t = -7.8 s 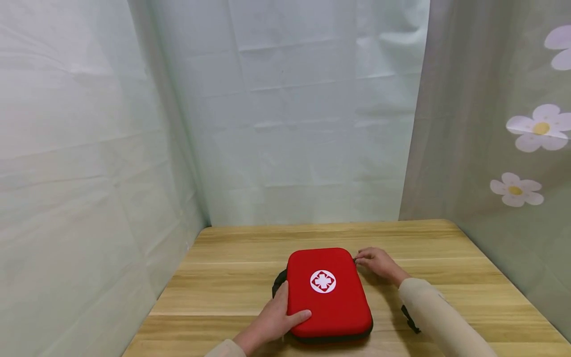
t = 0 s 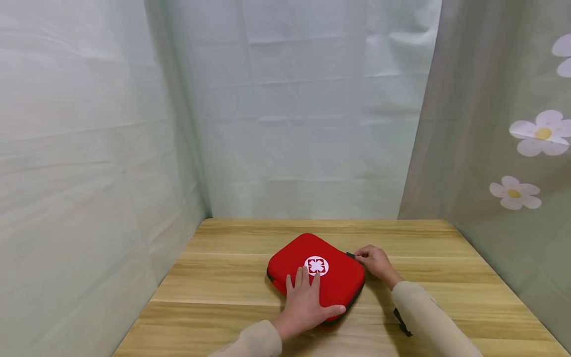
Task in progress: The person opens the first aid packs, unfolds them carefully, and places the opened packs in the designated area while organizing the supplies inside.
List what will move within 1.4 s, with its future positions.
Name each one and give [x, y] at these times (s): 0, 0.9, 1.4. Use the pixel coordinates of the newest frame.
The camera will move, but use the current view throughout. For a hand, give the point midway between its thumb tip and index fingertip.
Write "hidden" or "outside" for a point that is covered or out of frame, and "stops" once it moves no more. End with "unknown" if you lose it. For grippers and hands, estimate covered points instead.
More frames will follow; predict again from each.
red first aid case: [316, 274] [322, 284] [316, 271]
left hand: [320, 290] [300, 307] [284, 281]

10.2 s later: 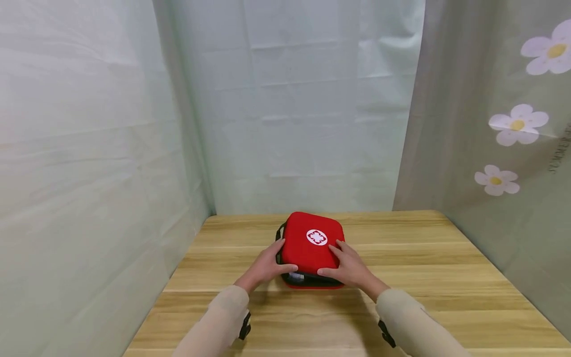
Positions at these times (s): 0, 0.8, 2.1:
red first aid case: [313, 251] [316, 248] [330, 253]
left hand: [283, 252] [294, 228] [282, 266]
right hand: [314, 259] [295, 239] [346, 218]

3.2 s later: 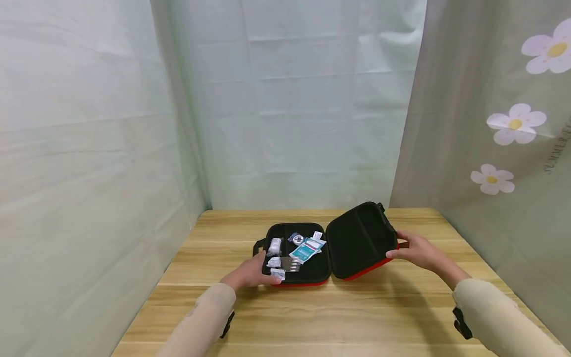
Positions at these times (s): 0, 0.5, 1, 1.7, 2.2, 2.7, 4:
right hand: [379, 243] [389, 265] [393, 277] [387, 253] [340, 239] [313, 250] [288, 266]

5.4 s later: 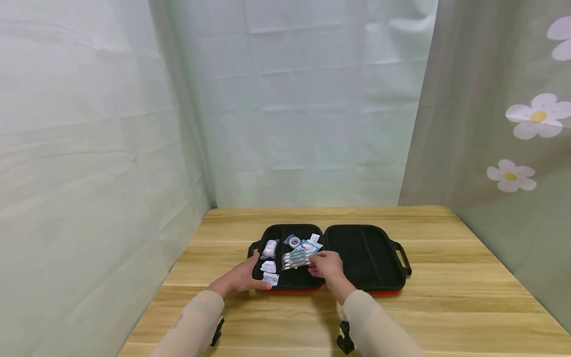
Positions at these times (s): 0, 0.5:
clear packet of cotton swabs: [297, 259] [322, 246]
right hand: [300, 258] [324, 248]

